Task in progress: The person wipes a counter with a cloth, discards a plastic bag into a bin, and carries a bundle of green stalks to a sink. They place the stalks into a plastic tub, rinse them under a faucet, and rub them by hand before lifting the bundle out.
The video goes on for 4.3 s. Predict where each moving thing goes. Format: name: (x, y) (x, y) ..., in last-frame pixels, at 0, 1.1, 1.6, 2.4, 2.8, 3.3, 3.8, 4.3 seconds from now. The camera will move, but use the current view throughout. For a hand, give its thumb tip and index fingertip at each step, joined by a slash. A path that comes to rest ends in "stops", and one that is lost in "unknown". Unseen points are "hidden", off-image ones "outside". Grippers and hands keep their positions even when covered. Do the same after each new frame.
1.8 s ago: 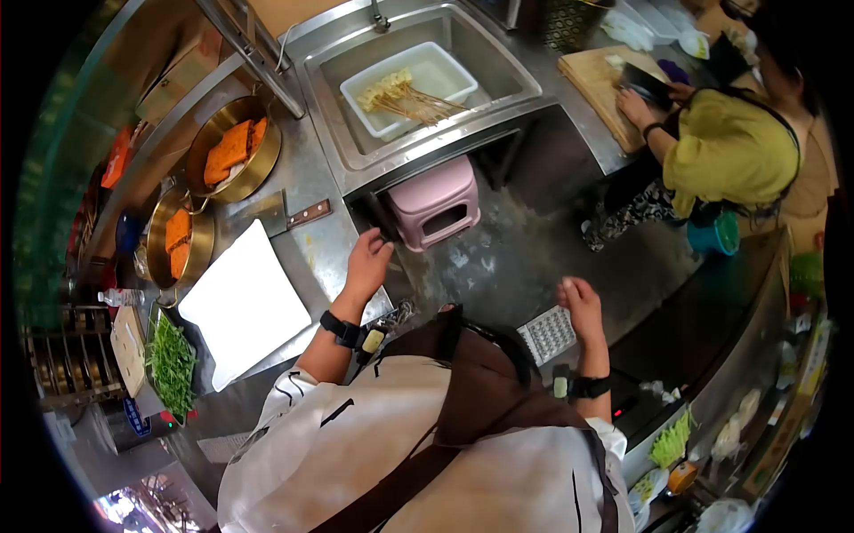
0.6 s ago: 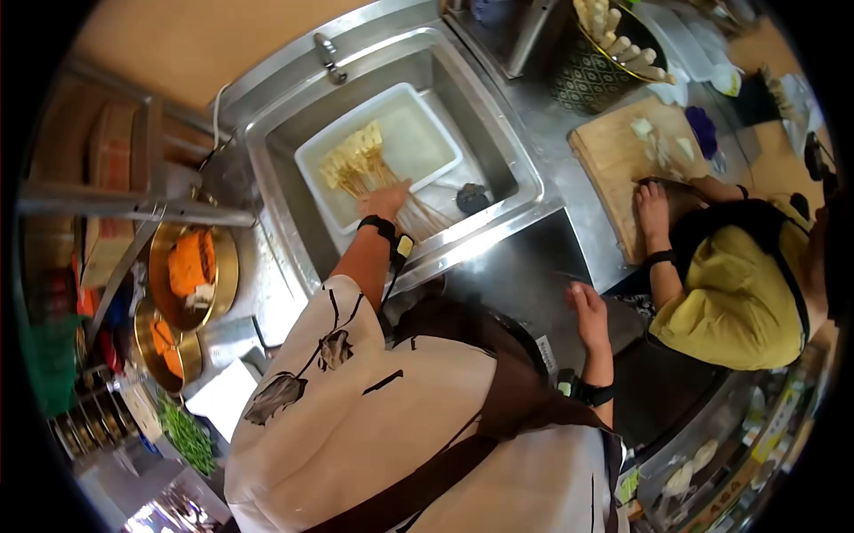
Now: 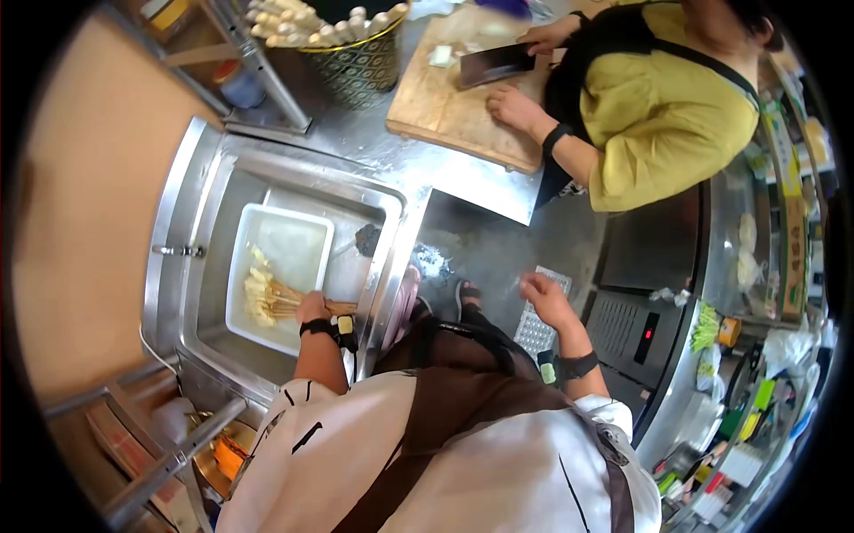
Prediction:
bundle of bamboo skewers with pale yellow food: (284, 297) (298, 322) (251, 325) (287, 432) (312, 494) outside outside outside
left hand: (325, 296)/(322, 295) (325, 278)/(312, 270) (292, 339)/(288, 339) (340, 440)/(316, 439) (366, 485)/(344, 493) (390, 511)/(386, 516) (378, 511)/(383, 510) (350, 503)/(343, 519)
right hand: (522, 282)/(523, 277) (654, 341)/(648, 344) (626, 301)/(622, 305) (573, 253)/(572, 253) (550, 246)/(547, 246) (485, 141)/(484, 133) (545, 258)/(542, 259) (572, 275)/(569, 276)

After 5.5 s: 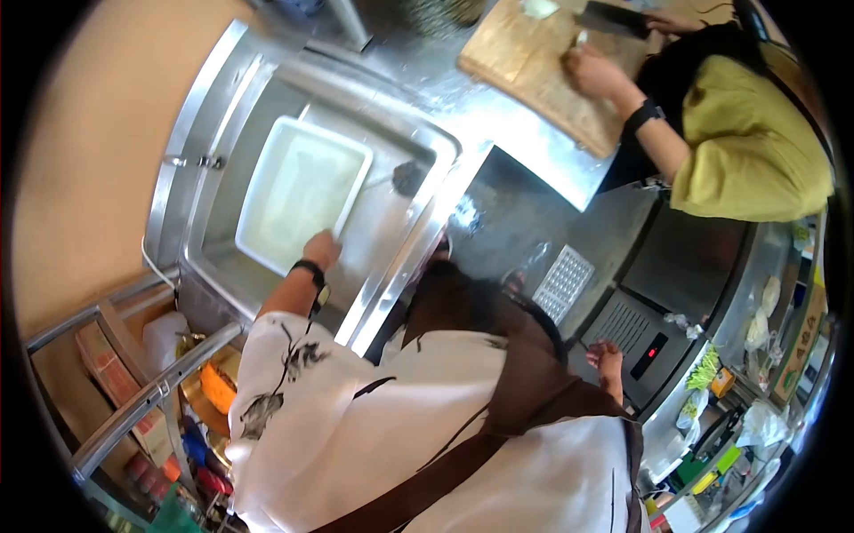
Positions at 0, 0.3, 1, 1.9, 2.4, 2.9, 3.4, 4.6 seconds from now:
white plastic tub: (303, 196) (303, 196) (290, 196) (307, 209) (293, 208) (301, 185) (311, 179) (311, 179)
left hand: (336, 242)/(329, 238) (327, 238)/(325, 233) (281, 235)/(280, 228) (270, 232)/(271, 225) (246, 233)/(249, 228) (300, 225)/(290, 222) (235, 181)/(217, 162) (400, 202)/(386, 201)
right hand: (599, 339)/(596, 338) (589, 328)/(585, 328) (567, 298)/(564, 298) (568, 298)/(563, 297) (571, 301)/(566, 300) (570, 294)/(565, 294) (565, 293)/(562, 294) (586, 323)/(581, 324)

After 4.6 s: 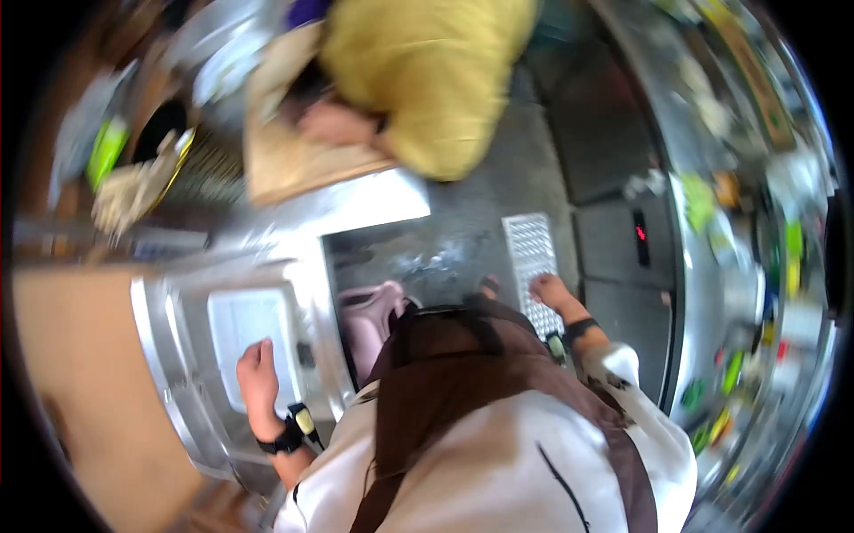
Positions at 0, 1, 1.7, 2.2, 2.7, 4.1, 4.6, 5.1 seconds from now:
left hand: (268, 340)/(269, 342) (665, 145)/(656, 142) (706, 191)/(702, 176) (707, 203)/(701, 179) (706, 202)/(701, 178) (709, 205)/(704, 183) (703, 194)/(699, 175) (700, 195)/(698, 177)
right hand: (532, 281)/(531, 284) (711, 243)/(702, 246) (716, 222)/(712, 226) (713, 218)/(711, 220) (711, 219)/(709, 219) (707, 175)/(705, 177) (700, 176)/(700, 175) (700, 174)/(699, 176)

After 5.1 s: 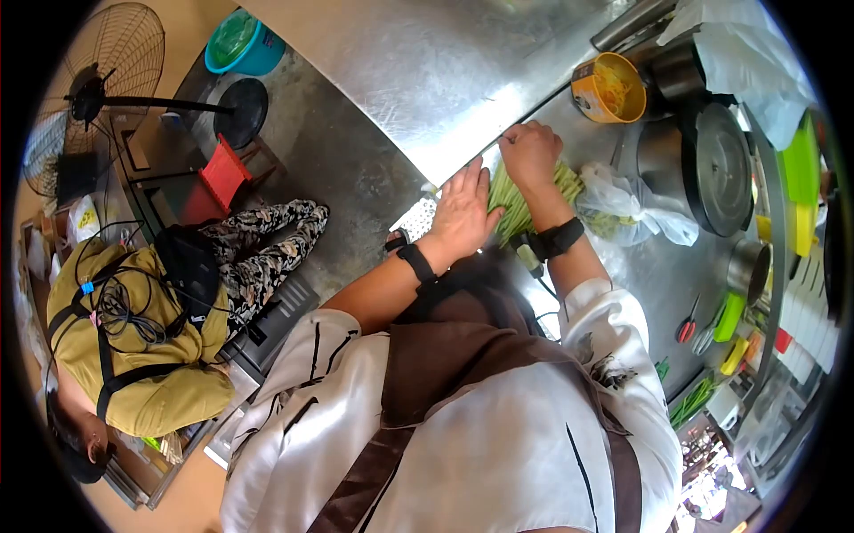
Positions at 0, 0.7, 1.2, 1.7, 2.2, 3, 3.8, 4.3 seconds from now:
bundle of pale green stalks: (523, 200) (539, 200) (540, 195) (528, 213) (544, 202) (534, 201) (570, 215) (547, 207)
left hand: (500, 206)/(486, 167) (495, 204)/(485, 170) (491, 205)/(487, 175) (486, 203)/(485, 171) (530, 203)/(522, 182) (531, 217)/(530, 190) (575, 231)/(578, 219) (545, 210)/(552, 191)
right hand: (508, 136)/(509, 138) (489, 157)/(490, 155) (484, 153)/(483, 149) (519, 158)/(517, 152) (575, 225)/(582, 218) (531, 204)/(532, 185) (565, 228)/(584, 217) (549, 196)/(542, 191)

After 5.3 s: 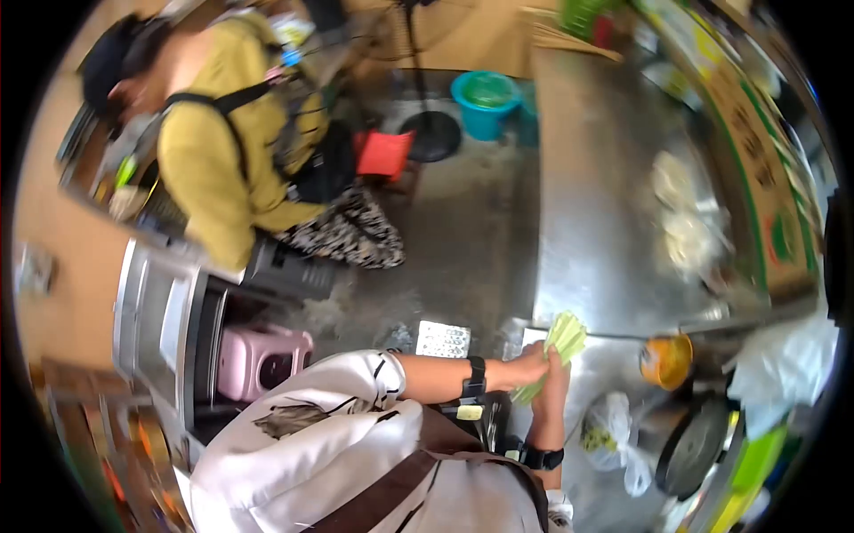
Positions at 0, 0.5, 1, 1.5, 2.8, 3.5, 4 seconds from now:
bundle of pale green stalks: (552, 353) (314, 300) (163, 320) (142, 322) (193, 332) (174, 335) (170, 331)
left hand: (552, 354)/(554, 346) (326, 309)/(327, 284) (158, 324)/(165, 313) (132, 321)/(143, 316) (185, 330)/(189, 328) (166, 332)/(171, 324) (164, 329)/(174, 325)
right hand: (550, 348)/(546, 339) (292, 306)/(293, 299) (160, 323)/(164, 321) (139, 327)/(144, 325) (193, 335)/(201, 336) (166, 331)/(176, 324) (162, 329)/(170, 327)

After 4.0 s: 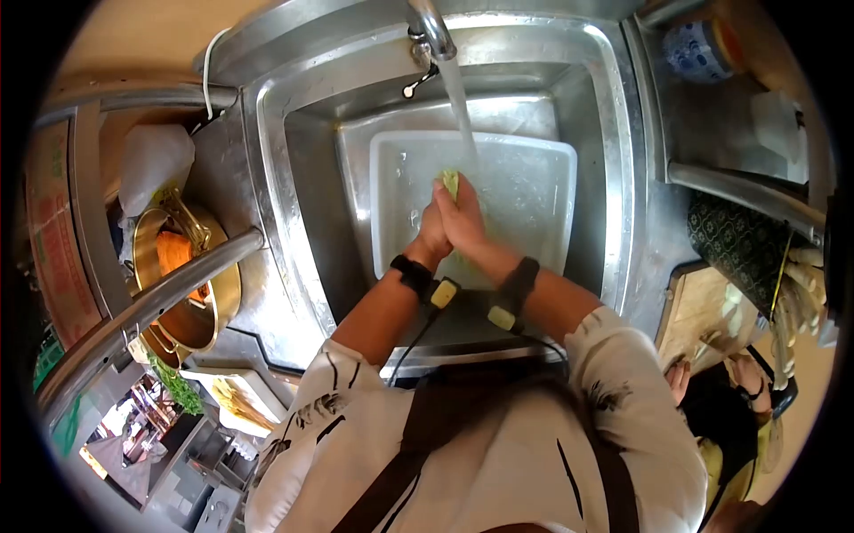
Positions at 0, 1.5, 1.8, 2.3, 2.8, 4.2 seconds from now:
bundle of pale green stalks: (451, 200) (459, 210) (456, 212) (459, 194) (451, 195) (333, 313)
left hand: (446, 177)/(463, 180) (455, 197)/(463, 199) (446, 203)/(450, 200) (448, 195)/(447, 198) (462, 204)/(462, 184) (319, 315)/(335, 271)
right hand: (444, 179)/(454, 173) (458, 193)/(462, 199) (467, 199)/(466, 195) (474, 190)/(484, 187) (465, 199)/(465, 168) (446, 245)/(451, 237)

